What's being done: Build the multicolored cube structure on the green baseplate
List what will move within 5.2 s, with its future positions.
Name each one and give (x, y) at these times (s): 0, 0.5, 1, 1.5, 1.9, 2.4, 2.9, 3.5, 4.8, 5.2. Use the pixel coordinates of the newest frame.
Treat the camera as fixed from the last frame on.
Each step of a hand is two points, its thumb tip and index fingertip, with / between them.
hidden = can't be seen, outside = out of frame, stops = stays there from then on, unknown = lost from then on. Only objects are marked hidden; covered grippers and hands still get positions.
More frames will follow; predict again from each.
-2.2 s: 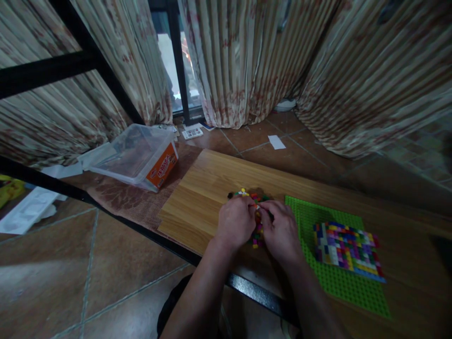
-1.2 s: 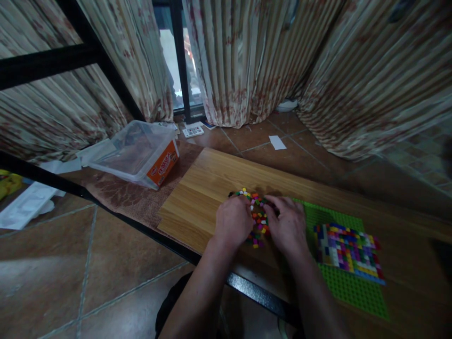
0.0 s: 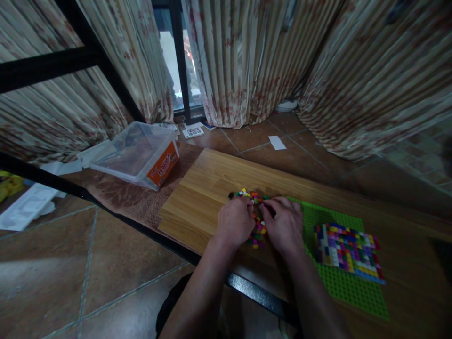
left hand: (250, 205)/(255, 208) (255, 207)/(261, 213) (256, 207)/(263, 211) (256, 206)/(259, 213) (252, 209)/(254, 210) (252, 210)/(254, 211) (256, 210)/(257, 215) (263, 207)/(269, 214) (249, 211)/(254, 214) (251, 211)/(257, 211)
right hand: (263, 205)/(261, 204) (263, 203)/(262, 204) (266, 203)/(261, 198) (266, 204)/(260, 205) (269, 209)/(264, 206) (276, 208)/(270, 203) (273, 209)/(270, 210) (271, 209)/(265, 208) (283, 210)/(277, 206) (272, 213)/(263, 209)

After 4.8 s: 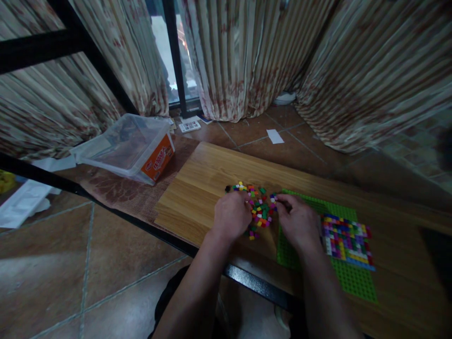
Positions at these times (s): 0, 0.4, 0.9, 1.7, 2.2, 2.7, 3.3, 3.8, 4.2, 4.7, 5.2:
left hand: (246, 204)/(251, 206) (247, 204)/(254, 204) (251, 202)/(252, 204) (250, 202)/(253, 205) (255, 203)/(259, 211) (248, 206)/(253, 206) (252, 203)/(254, 208) (253, 204)/(257, 207) (251, 203)/(255, 209) (259, 202)/(260, 208) (255, 207)/(255, 212)
right hand: (279, 202)/(273, 198) (268, 206)/(259, 202) (264, 207)/(259, 203) (263, 207)/(259, 206) (265, 205)/(260, 205) (275, 203)/(270, 203) (270, 202)/(266, 204) (268, 204)/(261, 203) (270, 197)/(263, 193) (265, 204)/(258, 203) (263, 208)/(257, 206)

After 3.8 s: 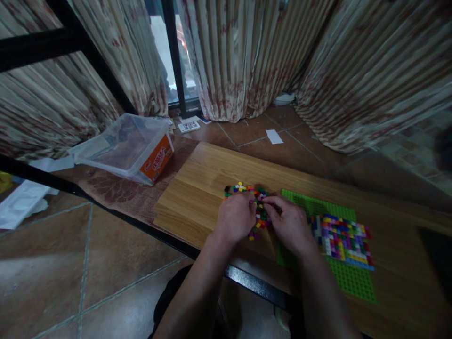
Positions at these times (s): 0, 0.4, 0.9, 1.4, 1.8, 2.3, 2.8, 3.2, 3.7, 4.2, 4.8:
small lavender brick: hidden hidden hidden hidden hidden hidden (259, 201) (259, 200) (378, 213) hidden hidden
left hand: (253, 204)/(256, 208) (251, 204)/(255, 210) (258, 203)/(260, 208) (255, 207)/(255, 212) (249, 211)/(253, 211) (252, 204)/(254, 208) (257, 203)/(257, 209) (258, 204)/(258, 213) (257, 204)/(254, 213) (267, 206)/(256, 217) (329, 241)/(329, 220)
right hand: (268, 204)/(261, 203) (269, 197)/(263, 194) (265, 205)/(257, 203) (262, 209)/(257, 206) (268, 195)/(261, 191) (267, 196)/(263, 198) (264, 203)/(258, 202) (265, 203)/(259, 202) (382, 216)/(374, 205) (348, 224)/(339, 220) (339, 224)/(337, 216)

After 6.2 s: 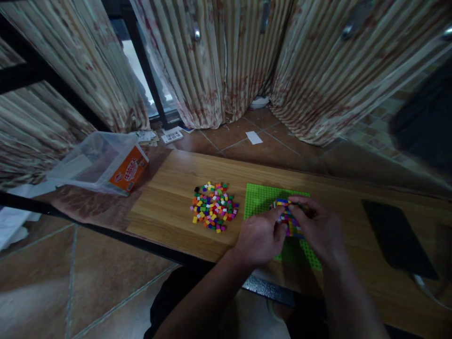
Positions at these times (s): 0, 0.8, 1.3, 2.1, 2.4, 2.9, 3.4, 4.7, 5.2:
small white brick: hidden hidden (259, 205) (282, 205) (280, 203) (283, 204) (282, 203) hidden hidden
left hand: (286, 226)/(289, 211) (223, 207)/(224, 206) (257, 206)/(260, 207) (279, 207)/(284, 208) (278, 207)/(282, 202) (278, 207)/(283, 197) (278, 207)/(285, 197) (285, 214)/(280, 198) (222, 204)/(232, 203)
right hand: (290, 204)/(287, 201) (288, 204)/(287, 200) (292, 201)/(287, 199) (294, 203)/(288, 199) (293, 203)/(287, 198) (289, 203)/(287, 197) (287, 203)/(284, 198) (308, 202)/(299, 201) (304, 201)/(302, 199)

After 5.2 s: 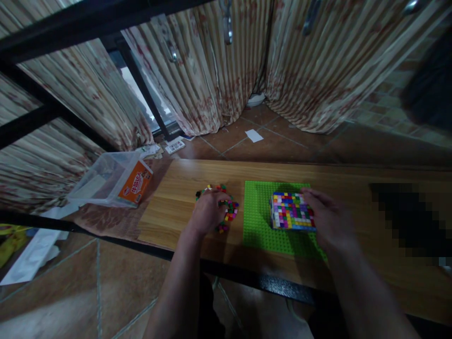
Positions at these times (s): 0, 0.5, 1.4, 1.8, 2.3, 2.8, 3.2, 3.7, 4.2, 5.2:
left hand: (223, 206)/(232, 203) (229, 206)/(235, 210) (273, 202)/(275, 203) (279, 203)/(276, 206) (277, 204)/(279, 196) (281, 211)/(280, 199) (281, 214)/(278, 199) (268, 209)/(272, 193) (216, 205)/(225, 206) (264, 203)/(261, 204)
right hand: (302, 193)/(301, 191) (300, 192)/(299, 192) (300, 193)/(297, 190) (300, 192)/(297, 191) (299, 193)/(297, 190) (300, 193)/(296, 191) (299, 195)/(297, 192) (299, 195)/(298, 194) (299, 196)/(298, 194) (265, 212)/(256, 207)

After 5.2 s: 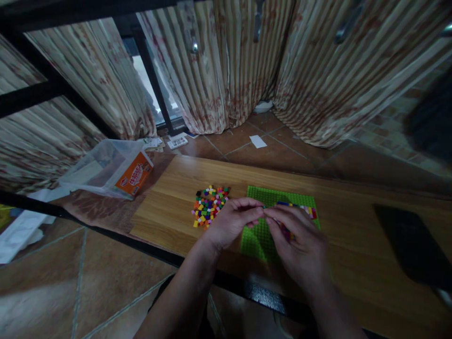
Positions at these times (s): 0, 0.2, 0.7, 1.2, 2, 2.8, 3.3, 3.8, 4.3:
small black brick: (199, 193) (199, 193) (199, 193) (199, 193) (199, 193) (199, 193) (197, 196) (198, 194) (240, 195)
left hand: (269, 211)/(265, 212) (273, 214)/(268, 214) (271, 216)/(272, 222) (276, 224)/(281, 215) (277, 227)/(284, 222) (253, 207)/(259, 203) (193, 195)/(197, 192) (198, 194)/(200, 195) (239, 198)/(239, 195)
right hand: (269, 221)/(260, 215) (271, 224)/(264, 217) (290, 217)/(284, 210) (287, 215)/(287, 214) (284, 214)/(286, 214) (293, 208)/(292, 207) (283, 209)/(291, 209) (283, 207)/(290, 207) (317, 206)/(311, 204)

